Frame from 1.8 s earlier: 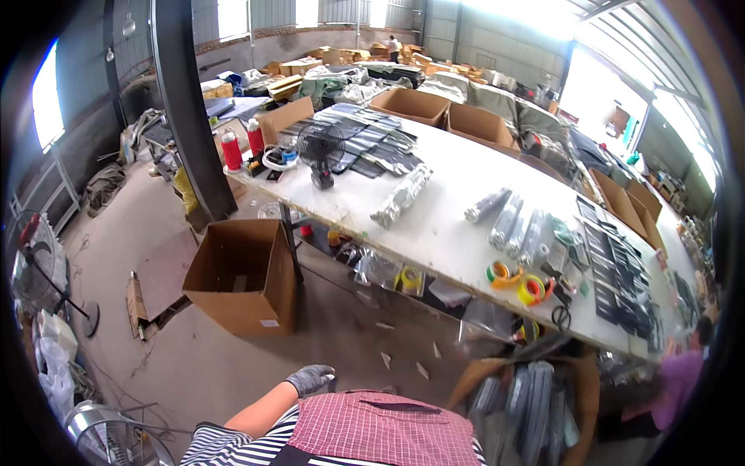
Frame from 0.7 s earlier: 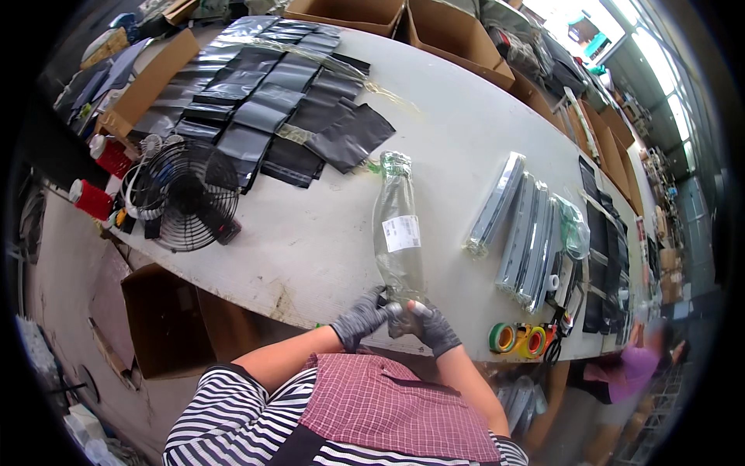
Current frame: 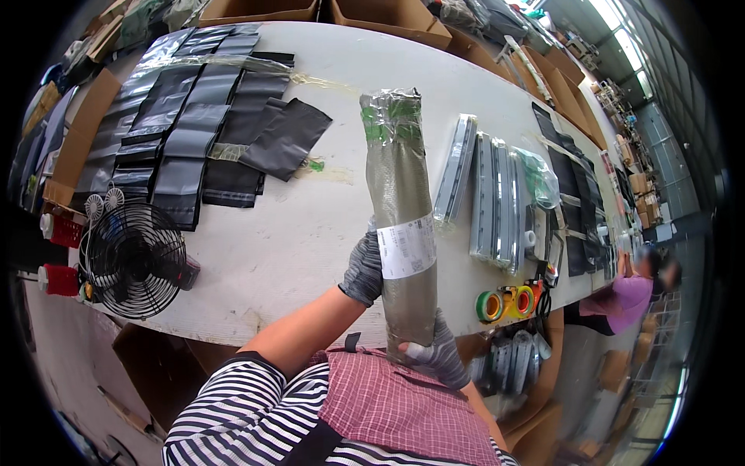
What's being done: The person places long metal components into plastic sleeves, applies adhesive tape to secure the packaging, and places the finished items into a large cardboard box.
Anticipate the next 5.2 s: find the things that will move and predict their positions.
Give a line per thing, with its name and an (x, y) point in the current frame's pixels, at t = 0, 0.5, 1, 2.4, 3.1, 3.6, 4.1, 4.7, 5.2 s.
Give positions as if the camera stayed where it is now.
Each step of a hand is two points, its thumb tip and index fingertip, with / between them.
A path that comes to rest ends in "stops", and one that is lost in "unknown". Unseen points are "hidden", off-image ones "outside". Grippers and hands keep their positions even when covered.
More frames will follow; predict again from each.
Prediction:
olive wrapped package with white label: (404, 233) (439, 261) (479, 291) hidden hidden hidden hidden hidden hidden
film-wrapped bundle of metal rails: (455, 169) (455, 169) (455, 169) (455, 169) (455, 169) (433, 159) (385, 227) (364, 220) (398, 248)
olive woven plastic sleeve: hidden hidden hidden (511, 400) (511, 400) (511, 400) (511, 400) (509, 402) (570, 374)
left hand: (379, 217)/(402, 217) (407, 256)/(427, 255) (439, 282)/(451, 279) (536, 374)/(547, 359) (578, 357)/(593, 347) (418, 206)/(406, 170) (383, 285)/(362, 254) (363, 259)/(338, 224) (394, 292)/(375, 259)
right hand: (404, 347)/(417, 310) (464, 375)/(455, 325) (471, 396)/(470, 348) (488, 380)/(486, 377) (487, 376)/(484, 375) (536, 313)/(533, 309) (522, 332)/(521, 328) (497, 395)/(491, 406) (585, 350)/(581, 347)

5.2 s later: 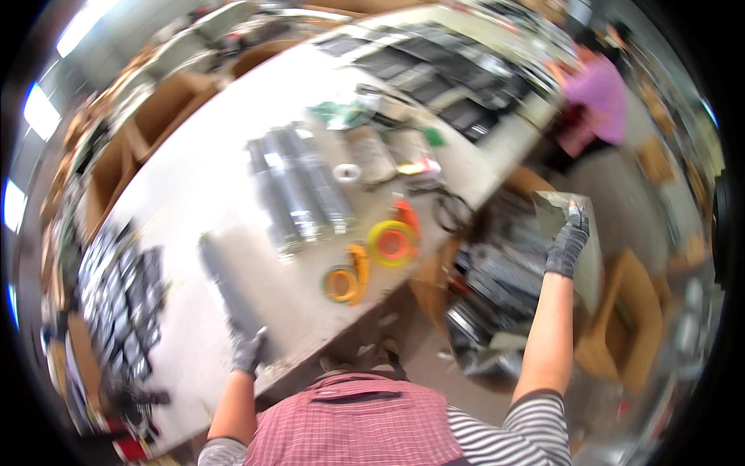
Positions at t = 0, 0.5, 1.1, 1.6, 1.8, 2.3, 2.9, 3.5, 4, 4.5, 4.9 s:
film-wrapped bundle of metal rails: (232, 301) (221, 290) (221, 290) (221, 290) (221, 290) (221, 290) (254, 282) (258, 283) (258, 283) (263, 291) (265, 332)
olive woven plastic sleeve: (575, 250) (276, 281) (206, 289) (189, 263) (190, 275) (190, 274) (200, 260) (195, 263) (195, 266) (198, 257) (197, 251)
left hand: (259, 332)/(232, 317) (233, 318)/(236, 310) (207, 293)/(196, 287) (184, 277)/(178, 271) (172, 288)/(162, 280) (155, 294)/(145, 290) (230, 294)/(229, 274) (250, 341)/(247, 328) (218, 319)/(219, 317) (241, 319)/(242, 316) (229, 309)/(232, 308)
right hand: (559, 212)/(552, 212) (242, 396)/(240, 385) (243, 380)/(252, 372) (231, 353)/(237, 349) (240, 352)/(247, 348) (242, 352)/(250, 349) (269, 310)/(288, 275) (254, 322)/(264, 332) (252, 328)/(267, 315) (289, 330)/(295, 292) (311, 372)/(307, 334)

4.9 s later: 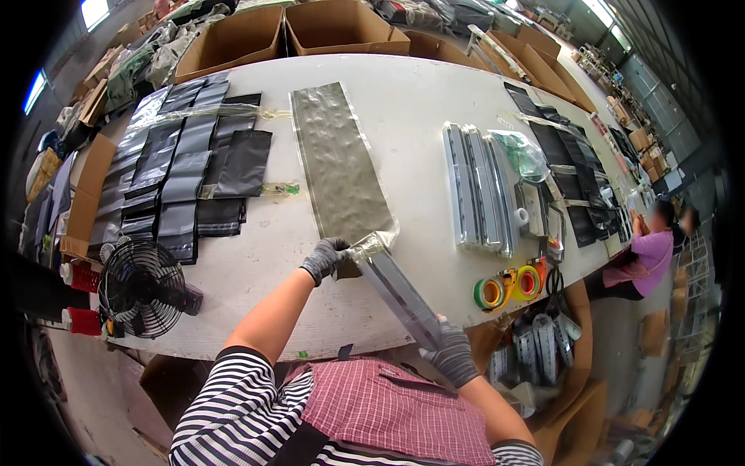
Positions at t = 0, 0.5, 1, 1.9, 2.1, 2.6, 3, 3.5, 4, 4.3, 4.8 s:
film-wrapped bundle of metal rails: (402, 296) (402, 299) (365, 289) hidden hidden hidden hidden hidden hidden hidden hidden
olive woven plastic sleeve: (341, 172) (345, 174) (355, 185) (378, 217) (372, 194) (357, 207) (350, 206) stops
left hand: (350, 250)/(349, 250) (358, 266)/(355, 252) (346, 285)/(347, 275) (349, 320)/(353, 306) (382, 287)/(379, 288) (356, 288)/(350, 287) (349, 290)/(343, 291) unknown
right hand: (422, 351)/(439, 315) (413, 351)/(422, 326) (385, 283)/(406, 267) (397, 309)/(388, 309) (391, 284)/(397, 292) (545, 246)/(545, 238) (551, 236)/(552, 233) (543, 231)/(544, 229) (545, 232)/(545, 227) (544, 229)/(544, 226) (547, 226)/(550, 222)

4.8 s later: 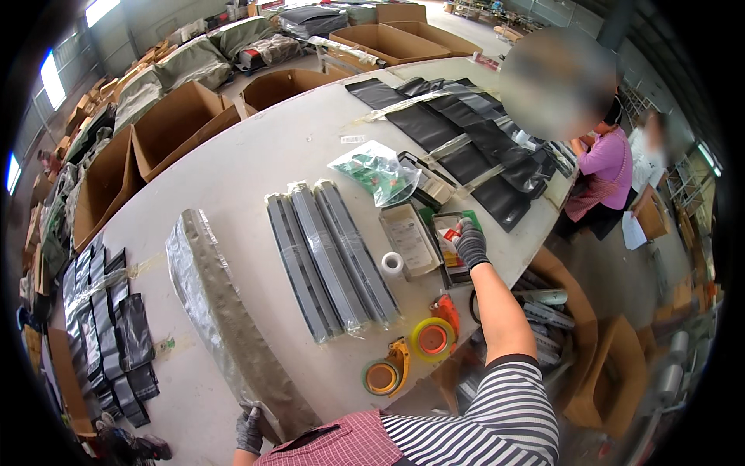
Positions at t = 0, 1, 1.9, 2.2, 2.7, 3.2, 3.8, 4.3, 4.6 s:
olive woven plastic sleeve: (231, 327) (240, 341) (235, 345) (241, 338) (232, 313) (231, 318) (251, 371) (256, 374) (248, 386)
yellow tape dispenser with green tape: (387, 372) (387, 372) (387, 372) (387, 372) (387, 372) (387, 372) (387, 372) (395, 360) (342, 437)
small red card: (452, 234) (335, 430) hidden hidden hidden hidden hidden hidden hidden
left hand: (255, 411)/(258, 407) (299, 443)/(282, 419) (272, 445)/(274, 432) (273, 430)/(283, 419) (253, 392)/(253, 388) (266, 400)/(269, 397) (306, 458)/(303, 456) (304, 459)/(299, 456) (277, 456)/(284, 453)
right hand: (451, 236)/(454, 229) (339, 431)/(337, 430) (313, 431)/(316, 422) (333, 412)/(318, 406) (287, 368)/(294, 367) (277, 392)/(290, 387) (412, 369)/(425, 362) (402, 361)/(416, 350) (364, 428)/(359, 408)

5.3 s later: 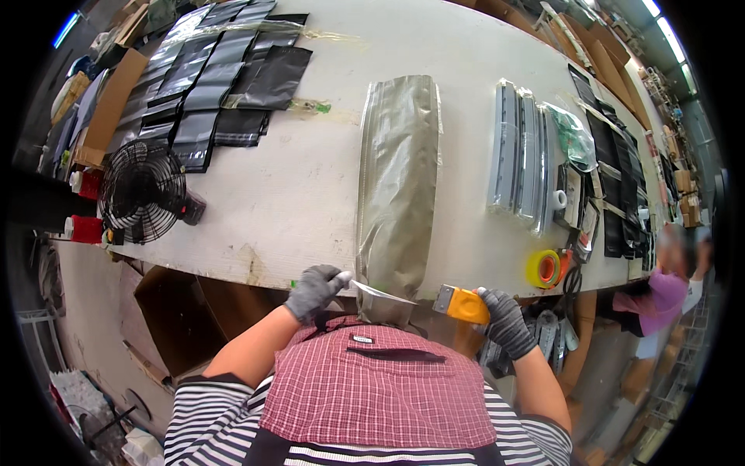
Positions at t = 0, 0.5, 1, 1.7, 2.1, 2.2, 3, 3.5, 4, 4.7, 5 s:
olive woven plastic sleeve: (398, 192) (399, 197) (414, 223) (411, 227) (405, 234) (405, 236) (402, 237) (406, 236) (405, 237) (404, 226) (371, 231)
yellow tape dispenser with green tape: (463, 305) (444, 303) (434, 318) hidden hidden hidden (393, 350) (391, 364) (489, 324) (490, 265) (493, 255)
left hand: (355, 281)/(347, 289) (397, 300)/(381, 301) (403, 306)/(405, 291) (413, 306)/(431, 304) (399, 303)/(434, 304) (402, 302)/(437, 304) (410, 305)/(441, 302) (410, 305)/(443, 302) (407, 306)/(439, 303) (399, 294)/(437, 289) (377, 264)/(399, 234)
right hand: (473, 327)/(476, 292) (456, 322)/(460, 291) (436, 329)/(440, 309) (402, 309)/(413, 295) (405, 313)/(422, 300) (401, 313)/(421, 307) (422, 358)/(396, 331) (419, 383)/(391, 348) (493, 317)/(497, 308) (474, 286)/(476, 270) (490, 274)/(499, 253)

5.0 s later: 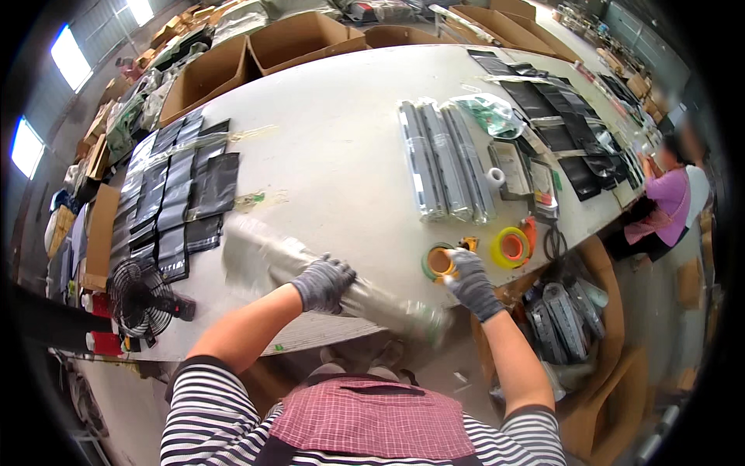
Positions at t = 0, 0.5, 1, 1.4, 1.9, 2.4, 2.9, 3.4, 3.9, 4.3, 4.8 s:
olive woven plastic sleeve: (328, 283) (333, 279) (334, 280) (321, 289) (324, 310) (316, 300) (316, 300) (316, 300) (310, 301) (310, 300) (327, 311)
orange tape dispenser with yellow tape: (513, 245) (513, 245) (513, 245) (513, 245) (513, 245) (539, 260) (345, 341) (401, 348) (400, 345) stops
left hand: (338, 308)/(349, 276) (301, 292)/(296, 268) (325, 371)/(336, 348) (300, 353)/(307, 356) (318, 387)/(322, 391) (276, 356)/(280, 356) (330, 336)/(348, 342) (284, 361)/(283, 362) (313, 363)/(313, 357) (320, 347)/(345, 334) (341, 344)/(359, 338)
right hand: (451, 277)/(449, 254) (390, 332)/(381, 303) (382, 347)/(372, 334) (352, 341)/(353, 344) (458, 293)/(458, 294) (531, 245)/(521, 246) (394, 366)/(392, 319) (431, 356)/(420, 334) (343, 333)/(341, 322) (338, 335)/(339, 324) (389, 344)/(391, 340)

